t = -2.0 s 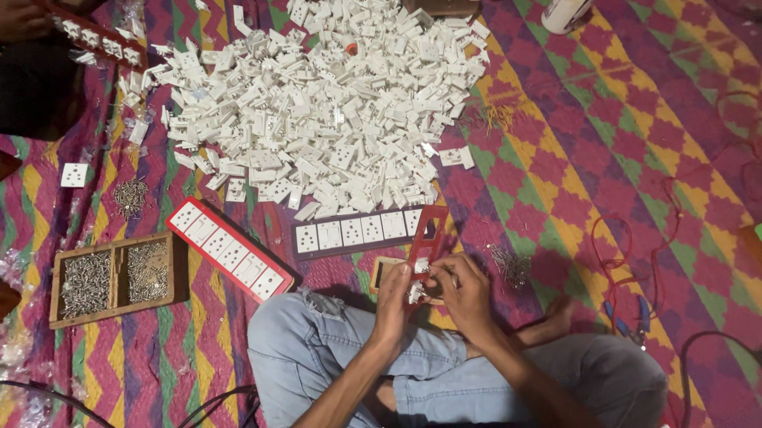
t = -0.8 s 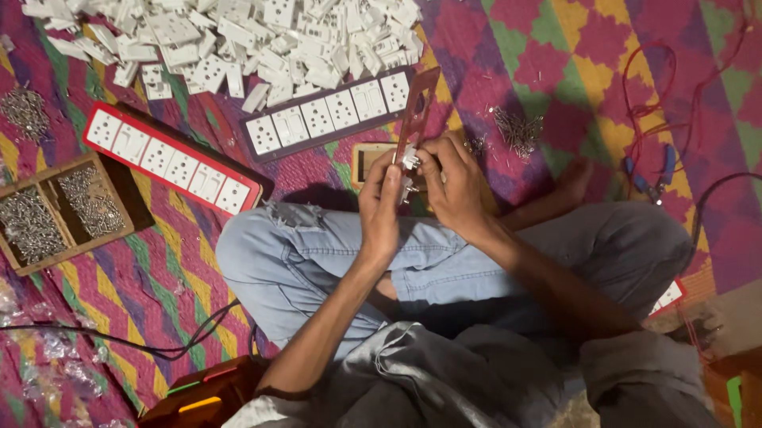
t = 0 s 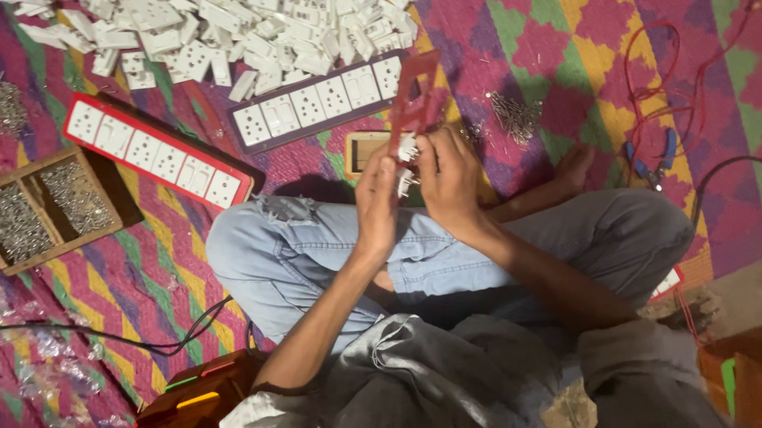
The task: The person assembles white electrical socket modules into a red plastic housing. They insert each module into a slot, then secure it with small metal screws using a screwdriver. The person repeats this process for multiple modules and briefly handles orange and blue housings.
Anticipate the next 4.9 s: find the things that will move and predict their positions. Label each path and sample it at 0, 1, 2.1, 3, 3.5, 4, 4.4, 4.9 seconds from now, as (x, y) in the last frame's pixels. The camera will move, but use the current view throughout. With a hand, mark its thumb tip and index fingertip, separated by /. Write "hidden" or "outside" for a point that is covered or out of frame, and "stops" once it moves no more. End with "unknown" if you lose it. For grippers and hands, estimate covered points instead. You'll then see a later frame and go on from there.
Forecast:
red plastic faceplate with socket: (410, 124) (393, 124) (396, 121) (375, 105) (419, 123) (444, 125) (445, 148) (433, 155)
white switch module: (407, 146) (393, 142) (394, 143) (372, 132) (415, 141) (433, 148) (427, 154) (420, 163)
left hand: (386, 161)/(404, 142) (359, 148)/(398, 136) (367, 151)/(399, 144) (352, 143)/(386, 139) (389, 148)/(425, 149) (423, 155)/(432, 136) (444, 187)/(407, 128) (428, 193)/(399, 135)
right hand: (422, 140)/(424, 145) (427, 155)/(415, 134) (416, 148)/(415, 147) (390, 144)/(389, 141) (436, 147)/(435, 148) (455, 146)/(457, 147) (470, 155)/(464, 131) (531, 101)/(526, 101)

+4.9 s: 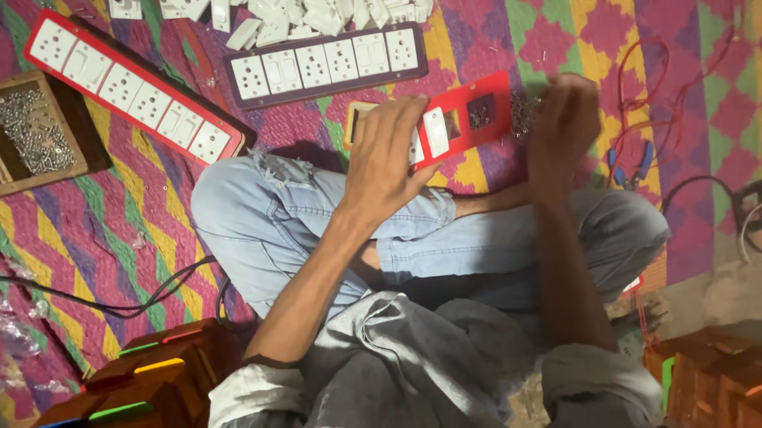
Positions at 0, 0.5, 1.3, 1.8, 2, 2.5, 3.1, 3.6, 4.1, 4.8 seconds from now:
red plastic faceplate with socket: (450, 126) (449, 127) (431, 117) (440, 112) (437, 117) (450, 122) (442, 104) (446, 102) (446, 110) (446, 114)
white switch module: (436, 132) (440, 132) (513, 107) (519, 94) (522, 82) (437, 125) (425, 117) (429, 118) (428, 122) (429, 124)
left hand: (437, 165)/(421, 99) (436, 164)/(433, 104) (433, 149)/(398, 89) (440, 150)/(405, 89) (439, 155)/(402, 90) (435, 161)/(417, 98) (444, 147)/(396, 90) (447, 148)/(397, 89) (444, 150)/(383, 87) (441, 151)/(399, 94)
right hand: (545, 88)/(539, 89) (431, 146)/(452, 113) (527, 104)/(512, 97) (532, 97)/(534, 78) (517, 96)/(541, 82) (431, 140)/(439, 130) (560, 66)/(560, 67) (534, 104)/(535, 99) (526, 100)/(528, 94) (529, 104)/(534, 100)

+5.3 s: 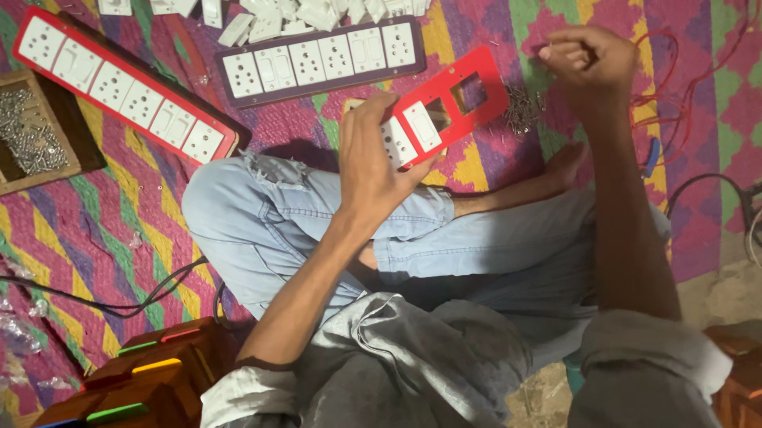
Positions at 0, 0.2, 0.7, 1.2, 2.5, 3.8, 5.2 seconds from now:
red plastic faceplate with socket: (437, 115) (440, 122) (450, 136) (449, 142) (446, 135) (446, 128) (409, 129)
white switch module: (421, 126) (425, 131) (439, 142) (444, 148) (439, 142) (439, 128) (416, 120)
left hand: (434, 154)/(392, 97) (431, 161)/(398, 100) (441, 172)/(427, 110) (438, 172)/(435, 121) (434, 172)/(429, 123) (435, 163)/(424, 121) (411, 158)/(386, 109)
right hand: (548, 55)/(555, 44) (536, 68)/(532, 65) (447, 134)/(451, 130) (438, 140)/(452, 132) (438, 133)/(443, 135) (433, 133)/(460, 115) (416, 130)/(415, 111)

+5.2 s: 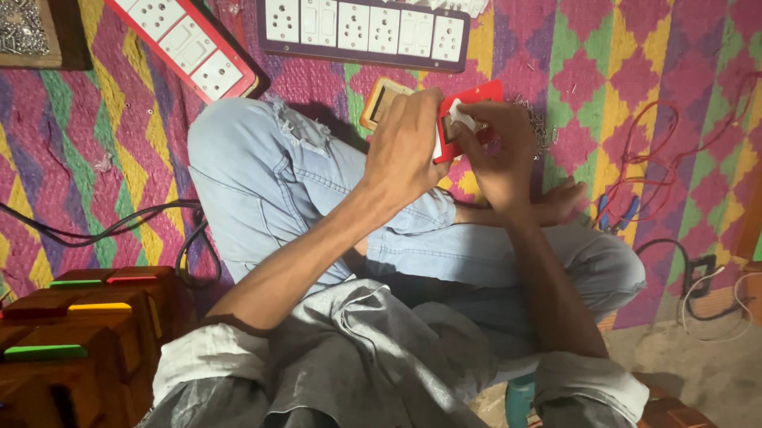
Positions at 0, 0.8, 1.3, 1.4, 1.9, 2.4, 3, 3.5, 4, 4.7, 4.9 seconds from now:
red plastic faceplate with socket: (452, 124) (454, 123) (455, 122) (456, 121) (470, 112) (441, 53) (434, 44) (461, 69) (472, 87) stops
white switch module: (461, 117) (460, 121) (456, 127) (457, 125) (458, 121) (428, 67) (430, 62) (452, 87) (463, 104) stops
left hand: (443, 152)/(438, 96) (448, 144)/(437, 97) (443, 160)/(441, 105) (445, 159)/(444, 107) (455, 151)/(459, 97) (438, 91)/(423, 54) (401, 58)/(434, 63) (426, 79)/(455, 86) (439, 93)/(467, 114) stops
right hand: (457, 126)/(464, 107) (454, 130)/(460, 113) (447, 130)/(457, 115) (449, 131)/(459, 117) (471, 123)/(474, 109) (533, 134)/(538, 138) (477, 151)/(488, 151) (513, 109)/(512, 111) (487, 124)/(495, 108) (479, 123)/(492, 111) (479, 122)/(492, 113)

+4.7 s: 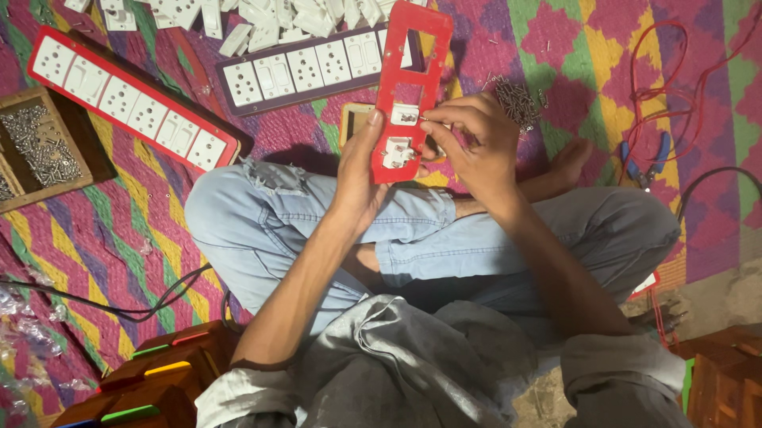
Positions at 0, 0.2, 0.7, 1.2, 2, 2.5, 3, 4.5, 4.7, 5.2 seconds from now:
red plastic faceplate with socket: (408, 95) (408, 96) (415, 99) (431, 105) (399, 92) (369, 81) (368, 85) (404, 97) stops
white switch module: (405, 115) (404, 116) (412, 118) (425, 125) (398, 110) (372, 98) (371, 101) (401, 116) stops
left hand: (372, 113)/(412, 115) (373, 113)/(414, 116) (384, 119)/(419, 120) (400, 129)/(428, 131) (374, 117)/(401, 112) (345, 111)/(375, 96) (340, 112)/(380, 95) (374, 117)/(408, 115) stops
right hand: (425, 125)/(432, 112) (424, 125)/(431, 114) (427, 122)/(438, 117) (436, 113)/(444, 132) (476, 98)/(477, 95) (487, 111)/(486, 102) (462, 120)/(464, 124) (419, 122)/(423, 110) stops

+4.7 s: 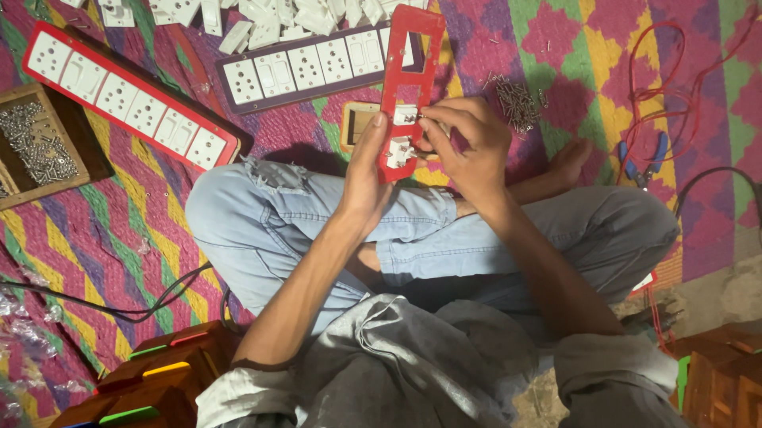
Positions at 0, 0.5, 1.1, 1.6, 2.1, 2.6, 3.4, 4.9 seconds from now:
red plastic faceplate with socket: (407, 96) (408, 95) (407, 95) (413, 97) (407, 95) (413, 97) (424, 95) (394, 95)
left hand: (378, 116)/(412, 112) (377, 117)/(412, 113) (371, 118)/(415, 114) (377, 121)/(415, 116) (369, 119)/(414, 110) (381, 124)/(412, 114) (402, 130)/(416, 118) (357, 114)/(396, 106)

